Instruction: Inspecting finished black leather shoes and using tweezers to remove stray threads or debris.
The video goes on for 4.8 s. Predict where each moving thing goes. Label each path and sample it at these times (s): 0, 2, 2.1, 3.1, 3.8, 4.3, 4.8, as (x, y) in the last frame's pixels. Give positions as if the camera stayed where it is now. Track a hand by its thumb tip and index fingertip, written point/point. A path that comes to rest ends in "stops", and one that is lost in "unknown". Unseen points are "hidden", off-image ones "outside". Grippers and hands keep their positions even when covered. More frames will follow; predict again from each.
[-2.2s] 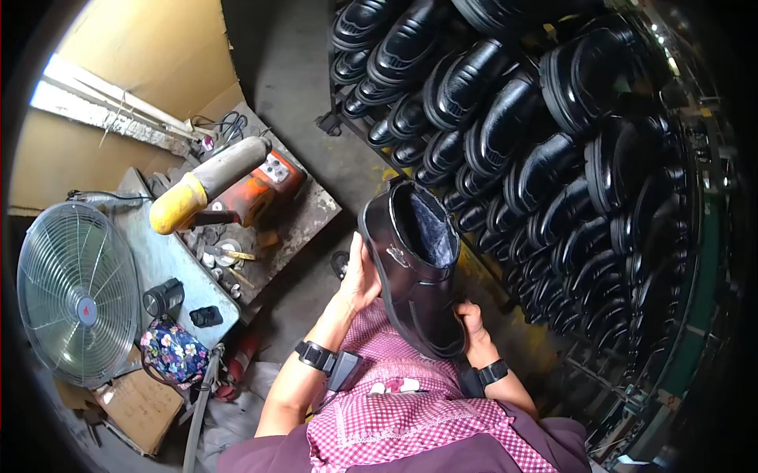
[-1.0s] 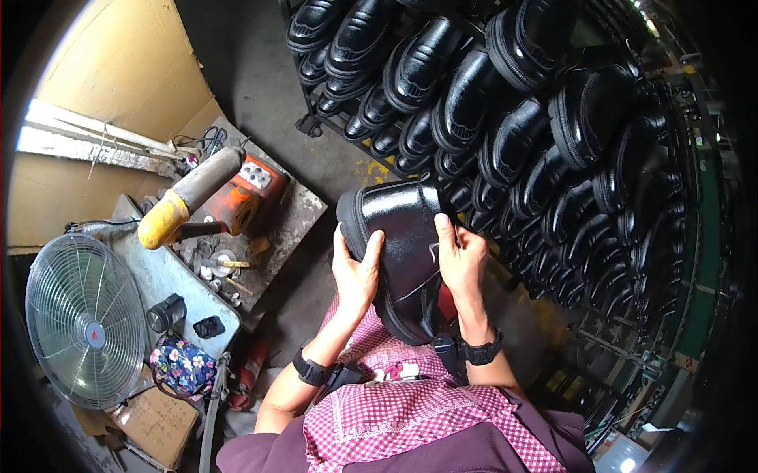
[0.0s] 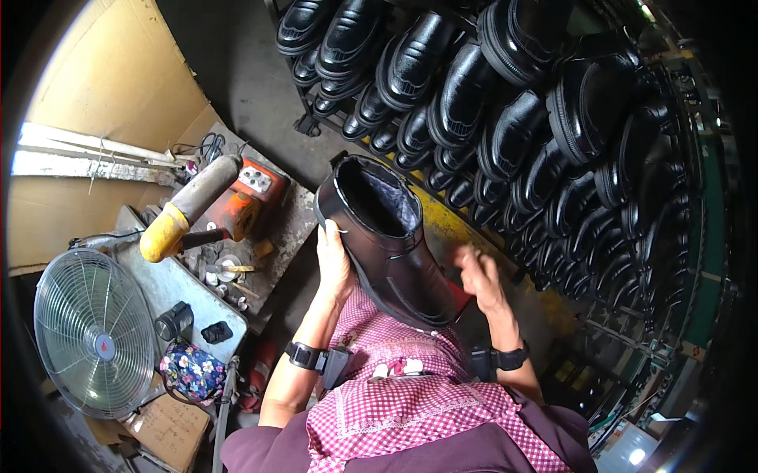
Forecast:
black leather ankle boot: hidden hidden hidden hidden (458, 265) (401, 223) (401, 212)
small metal tweezers (thread snips): hidden hidden hidden hidden hidden (485, 266) (461, 258)
left hand: (331, 218)/(341, 207) (508, 113)/(513, 109) (510, 118)/(515, 114) (489, 84)/(484, 71) (397, 240)/(406, 253) (422, 261)/(377, 237) (424, 242)/(346, 221)
right hand: (460, 257)/(452, 252) (596, 316)/(598, 313) (596, 320)/(598, 315) (554, 209)/(552, 196) (509, 299)/(509, 305) (473, 255)/(470, 266) (455, 252)/(458, 248)

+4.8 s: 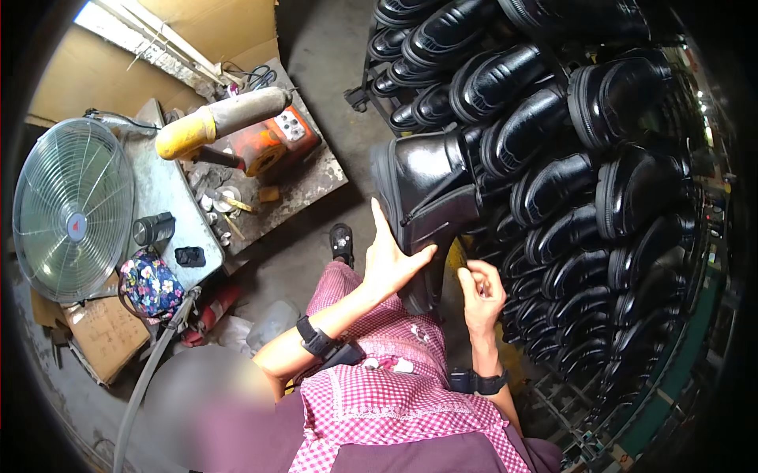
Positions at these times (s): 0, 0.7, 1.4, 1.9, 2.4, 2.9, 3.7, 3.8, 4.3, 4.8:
black leather ankle boot: (424, 213) (444, 220) (400, 232) (371, 204) (345, 159) (332, 142) (398, 217) (405, 214) (413, 216) (412, 216)
small metal tweezers (thread snips): (459, 280) (428, 248) (423, 242) (421, 239) (394, 182) (380, 162) (414, 190) (420, 195) (457, 227) (438, 233)
left hand: (433, 251)/(369, 200) (431, 274)/(397, 216) (392, 243)/(381, 216) (356, 204)/(354, 205) (300, 251)/(307, 249) (298, 249)/(305, 246) (409, 248)/(373, 188) (409, 252)/(375, 190) (410, 260)/(385, 196) (405, 260)/(384, 196)
right hand: (458, 272)/(463, 269) (434, 236)/(442, 243) (468, 246)/(463, 250) (405, 234)/(400, 239) (376, 181)/(373, 188) (361, 160)/(352, 165) (452, 260)/(448, 244) (475, 247)/(473, 231) (458, 238)/(471, 218) (448, 236)/(459, 239)

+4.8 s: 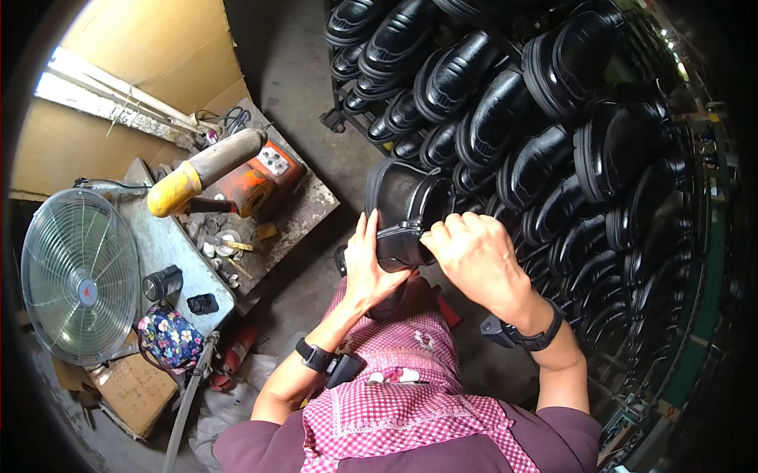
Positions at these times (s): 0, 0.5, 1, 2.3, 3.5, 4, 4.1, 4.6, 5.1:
black leather ankle boot: (403, 225) (381, 221) (445, 231) (591, 367) hidden hidden hidden hidden hidden
small metal tweezers (thread snips): (426, 236) (460, 282) (505, 295) hidden hidden hidden hidden (476, 322) hidden
left hand: (405, 268)/(371, 212) (392, 250)/(379, 220) (424, 274)/(389, 217) (380, 230)/(372, 226) (389, 242)/(383, 238) (375, 248)/(368, 247) (373, 250)/(367, 249) (363, 261)/(367, 259) (293, 301)/(296, 299)
right hand: (437, 237)/(448, 238) (448, 286)/(455, 260) (486, 308)/(479, 271) (589, 373)/(590, 374) (581, 365)/(578, 362) (581, 363)/(578, 363) (572, 365)/(570, 365) (472, 316)/(467, 315) (455, 272)/(453, 274)

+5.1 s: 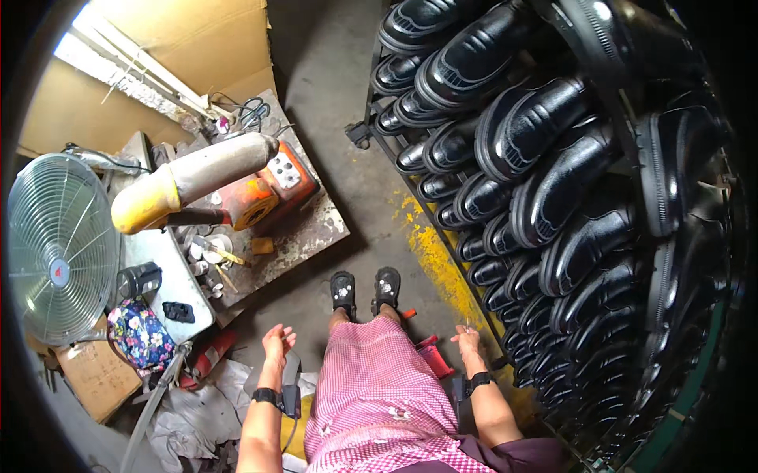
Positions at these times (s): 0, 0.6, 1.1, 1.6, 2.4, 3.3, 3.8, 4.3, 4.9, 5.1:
black leather ankle boot: (400, 72) (400, 72) (400, 72) (400, 72) (400, 72) (400, 72) (400, 72) (411, 55) (414, 58) (394, 76)
small metal tweezers (thread snips): hidden hidden hidden hidden (457, 310) (452, 225) (444, 157) (448, 117) (453, 66) (454, 49)
left hand: (279, 325)/(283, 323) (331, 342)/(333, 340) (338, 295)/(338, 291) (337, 283)/(334, 279) (316, 304)/(316, 295) (361, 309)/(366, 304) (362, 296)/(366, 293) (360, 291)/(364, 286) (358, 280)/(361, 277) (357, 284)/(360, 280)
right hand: (458, 327)/(456, 328) (442, 331)/(448, 336) (431, 334)/(426, 339) (430, 324)/(429, 329) (452, 304)/(444, 303) (437, 154)/(446, 143) (440, 161)/(444, 141) (436, 39)/(442, 28) (444, 32)/(451, 30) (426, 47)/(439, 47)

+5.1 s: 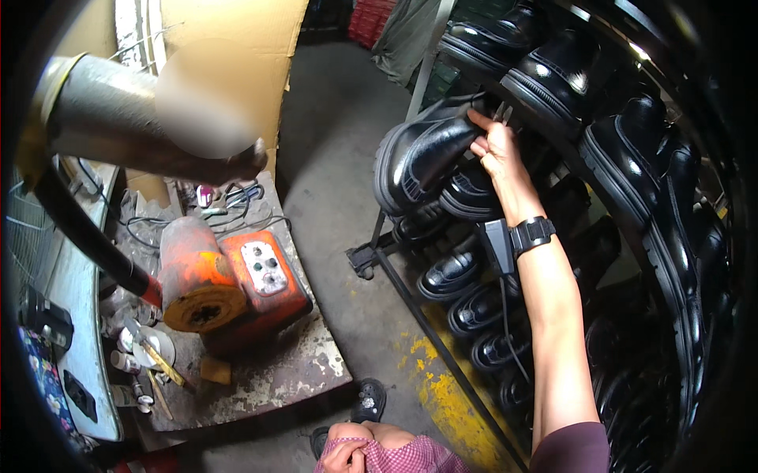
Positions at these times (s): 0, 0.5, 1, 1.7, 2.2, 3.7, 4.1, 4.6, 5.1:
black leather ankle boot: (431, 154) (387, 309) outside outside hidden outside outside outside outside
small metal tweezers (thread snips): (502, 116) (467, 307) outside outside (460, 471) (478, 447) (441, 460) (392, 469) (387, 471)
left hand: (357, 450)/(363, 446) (362, 471)/(367, 465) outside outside unknown
right hand: (471, 115)/(485, 114) (422, 308)/(436, 305) outside outside/(489, 465) outside/(483, 464) (481, 454)/(479, 445) (440, 470)/(439, 456) outside/(391, 465) outside/(388, 466)

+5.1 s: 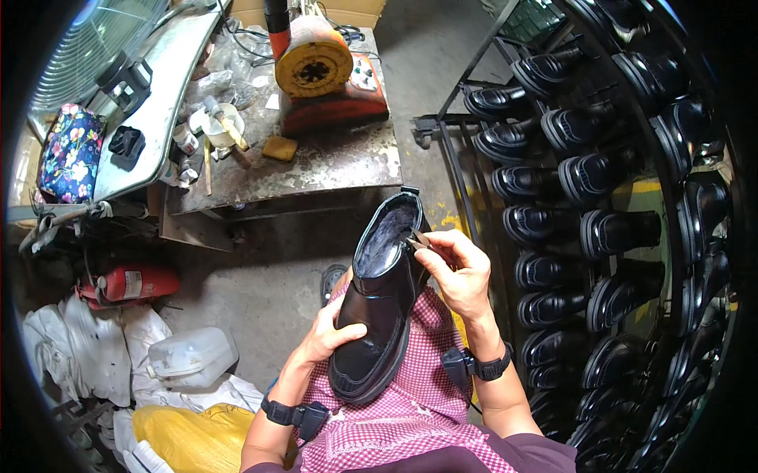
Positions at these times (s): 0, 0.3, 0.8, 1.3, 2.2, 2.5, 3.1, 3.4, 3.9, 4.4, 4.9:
black leather ankle boot: (378, 298) (379, 300) (397, 304) (404, 305) (410, 305) (412, 307) (388, 281) (413, 226) (457, 97) (458, 46) (444, 113)
small metal tweezers (thread snips): (422, 242) (424, 244) (460, 257) (472, 263) (486, 265) (484, 268) (495, 268) (471, 275) (497, 135) (495, 82) hidden
left hand: (366, 330)/(366, 292) (366, 330)/(367, 295) (385, 339)/(369, 287) (398, 343)/(366, 286) (402, 346)/(369, 286) (404, 346)/(369, 287) (370, 305)/(377, 280) (391, 247)/(411, 243) (394, 263)/(400, 251) (390, 266)/(398, 259) (388, 266)/(395, 259)
right hand: (417, 256)/(424, 238) (423, 253)/(430, 241) (457, 269)/(463, 256) (472, 272)/(482, 259) (491, 273)/(499, 261) (489, 276)/(499, 263) (477, 274)/(481, 262) (427, 285)/(455, 243) (447, 131)/(493, 110) (449, 72)/(500, 60) (443, 164)/(486, 136)

